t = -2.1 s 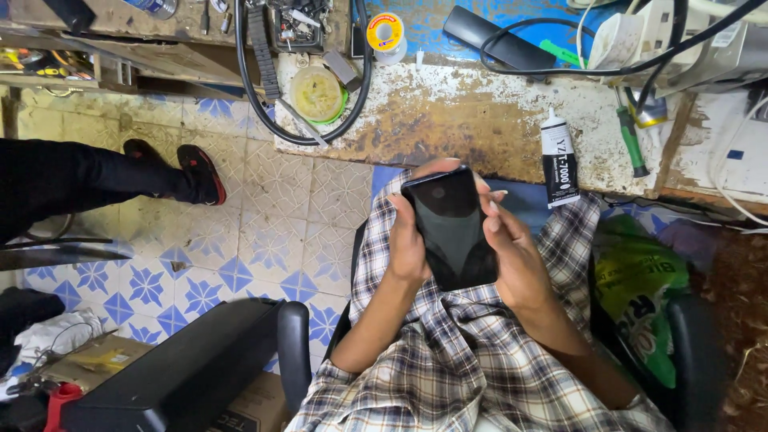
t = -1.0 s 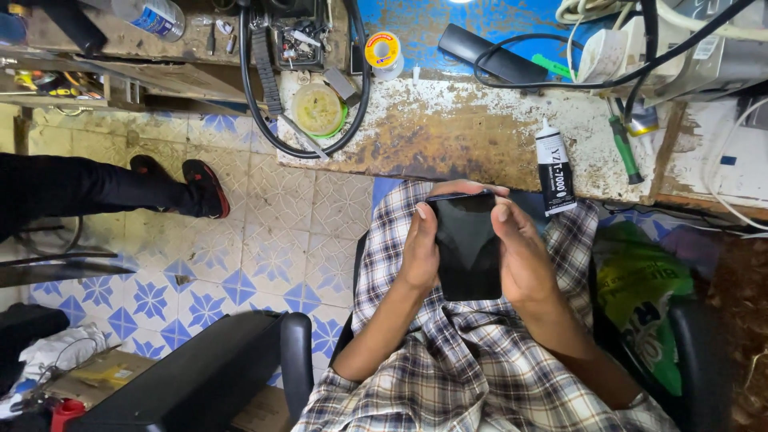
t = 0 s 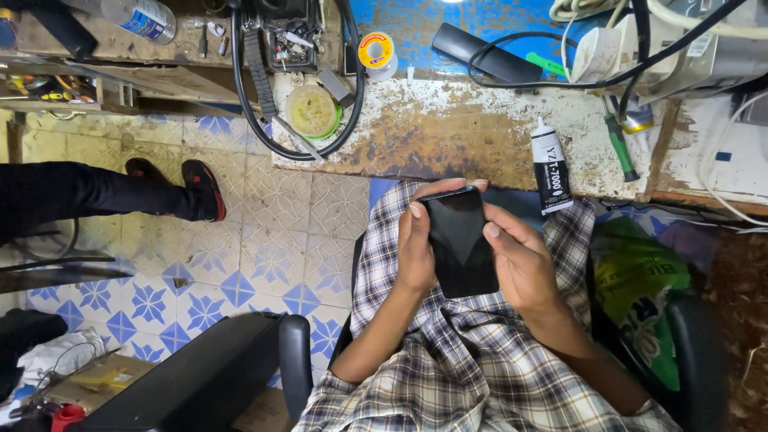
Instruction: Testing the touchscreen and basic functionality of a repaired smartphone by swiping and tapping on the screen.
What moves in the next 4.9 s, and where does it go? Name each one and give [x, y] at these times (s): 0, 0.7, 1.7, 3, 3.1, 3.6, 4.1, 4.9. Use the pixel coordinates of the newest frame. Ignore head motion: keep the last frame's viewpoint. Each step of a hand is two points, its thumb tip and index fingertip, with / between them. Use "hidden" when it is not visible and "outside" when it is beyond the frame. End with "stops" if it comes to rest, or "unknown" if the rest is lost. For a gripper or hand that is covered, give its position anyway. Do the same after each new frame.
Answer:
black smartphone: [460, 242] [467, 246] [450, 238] [432, 230] [426, 228] [429, 230] [446, 239] [435, 233]
left hand: [408, 203]/[463, 184] [429, 212]/[486, 185] [393, 201]/[439, 175] [378, 190]/[412, 168] [370, 190]/[404, 165] [372, 189]/[409, 166] [391, 193]/[431, 171] [380, 190]/[416, 166]
right hand: [486, 221]/[470, 199] [490, 222]/[473, 207] [479, 232]/[457, 214] [443, 272]/[445, 204] [442, 284]/[441, 217] [468, 250]/[454, 222] [461, 234]/[459, 185] [479, 261]/[460, 224]

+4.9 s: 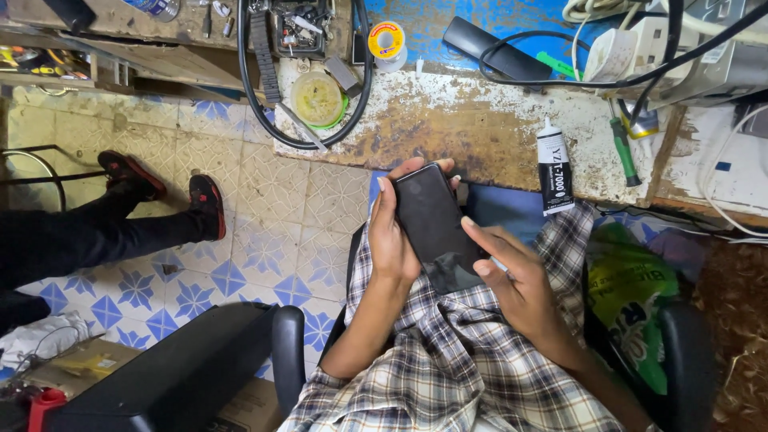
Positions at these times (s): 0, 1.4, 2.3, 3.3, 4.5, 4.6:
black smartphone: [439, 229] [429, 216] [464, 259] [482, 250] [449, 272] [449, 275]
left hand: [385, 183]/[423, 160] [367, 177]/[400, 153] [429, 203]/[480, 176] [428, 204]/[474, 166] [420, 207]/[429, 198] [421, 209]/[431, 201]
right hand: [483, 259]/[465, 221] [494, 248]/[482, 278] [503, 233]/[499, 202] [491, 240]/[493, 232] [472, 228]/[462, 224] [469, 231]/[460, 228]

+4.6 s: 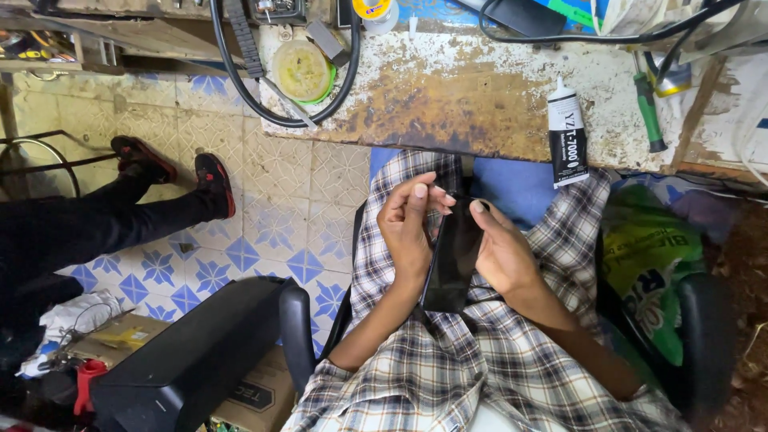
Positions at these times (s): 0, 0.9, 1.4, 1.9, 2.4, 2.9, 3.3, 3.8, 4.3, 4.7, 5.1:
black smartphone: [452, 254] [456, 248] [457, 247] [459, 247] [466, 240] [469, 231] [442, 224] [415, 218] [431, 215] [432, 220] [439, 218]
left hand: [420, 187]/[431, 177] [376, 177]/[399, 193] [403, 183]/[402, 182] [415, 184]/[413, 174] [441, 204]/[447, 176] [447, 256]/[466, 251] [372, 228]/[393, 174] [332, 184]/[397, 164] [368, 162]/[441, 155] [373, 163]/[436, 160] [383, 165]/[441, 160]
right hand: [475, 206]/[464, 203] [471, 209]/[469, 198] [474, 208]/[471, 196] [480, 207]/[477, 197] [488, 203]/[485, 191] [544, 184]/[497, 188] [524, 219]/[493, 215] [470, 236]/[426, 236] [474, 220]/[419, 234] [467, 225]/[422, 223] [479, 222]/[451, 223]

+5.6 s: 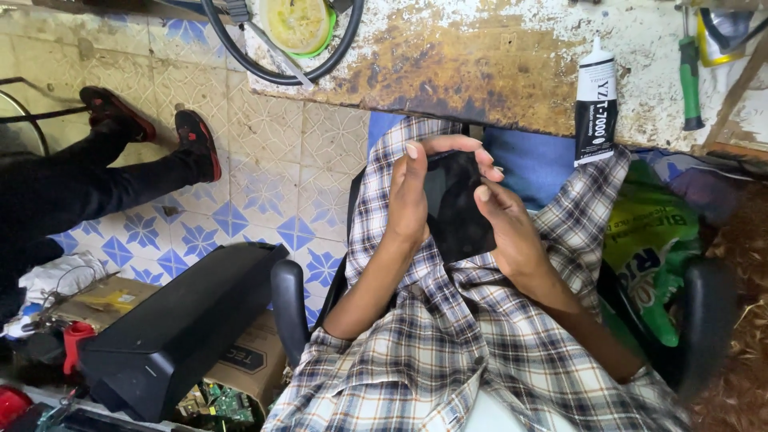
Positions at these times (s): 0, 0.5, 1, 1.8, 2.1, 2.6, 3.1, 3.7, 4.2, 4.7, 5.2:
black smartphone: [457, 206] [458, 206] [440, 196] [441, 196] [435, 194] [435, 192] [437, 196] [438, 196] [449, 197] [457, 197] [441, 196]
left hand: [408, 140]/[477, 144] [397, 143]/[460, 143] [368, 143]/[434, 133] [365, 139]/[435, 129] [360, 140]/[431, 130] [358, 140]/[436, 130] [361, 140]/[440, 133] [363, 138]/[436, 133] [386, 136]/[459, 135] [402, 139]/[472, 135] [363, 144]/[434, 134]
right hand: [482, 185]/[462, 183] [480, 182]/[470, 167] [476, 204]/[463, 205] [476, 203]/[473, 215] [479, 215]/[466, 208] [479, 210]/[465, 206] [477, 209]/[471, 207] [470, 206]/[461, 200] [485, 191]/[469, 201] [484, 191]/[463, 207] [493, 225]/[458, 212]

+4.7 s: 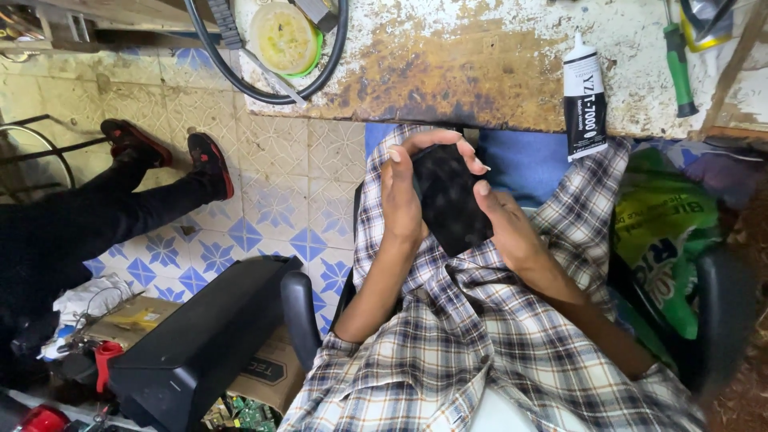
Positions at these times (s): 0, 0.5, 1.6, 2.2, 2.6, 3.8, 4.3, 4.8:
black smartphone: [451, 199] [434, 199] [443, 182] [476, 220] [473, 231] [483, 235] [484, 234] [482, 223]
left hand: [388, 147]/[458, 138] [353, 154]/[421, 140] [347, 165]/[374, 137] [488, 267]/[497, 249] [484, 254]/[505, 230] [499, 266]/[491, 267] [505, 270]/[499, 264] [498, 254]/[493, 256]
right hand: [481, 191]/[462, 209] [488, 225]/[454, 214] [516, 187]/[494, 165] [510, 198]/[491, 184] [541, 213]/[503, 185] [500, 216]/[507, 226] [510, 222]/[473, 196] [509, 210]/[479, 193]

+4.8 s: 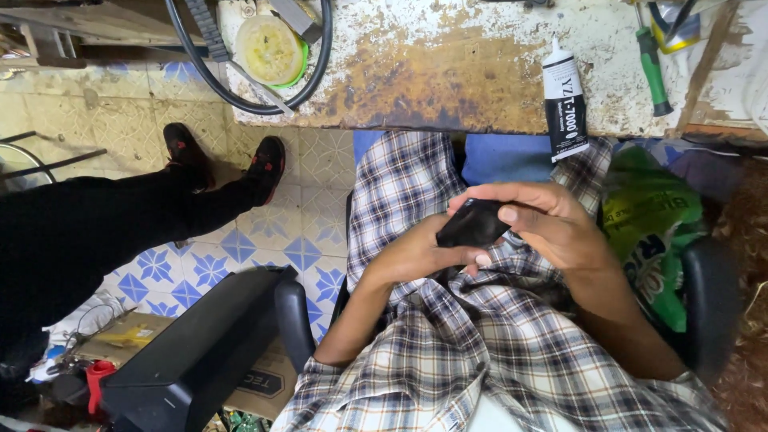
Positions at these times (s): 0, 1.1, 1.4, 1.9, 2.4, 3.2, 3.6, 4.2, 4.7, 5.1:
black smartphone: [473, 226] [479, 230] [475, 228] [482, 231] [464, 230] [466, 263] [475, 267] [477, 265] stops
left hand: [490, 256]/[485, 258] [498, 261]/[479, 263] [492, 261]/[480, 267] [498, 264]/[486, 269] [501, 252]/[493, 250] [493, 279]/[520, 265] [503, 281]/[526, 276] [502, 277]/[527, 269] [504, 276]/[534, 258] [504, 273]/[529, 257]
right hand: [498, 212]/[469, 195] [485, 207]/[489, 211] [517, 214]/[479, 197] [486, 211]/[479, 208] [536, 199]/[507, 181] [518, 254]/[486, 207] [535, 253]/[531, 214] [538, 262]/[526, 210] [537, 265]/[510, 204] [521, 255]/[517, 206]

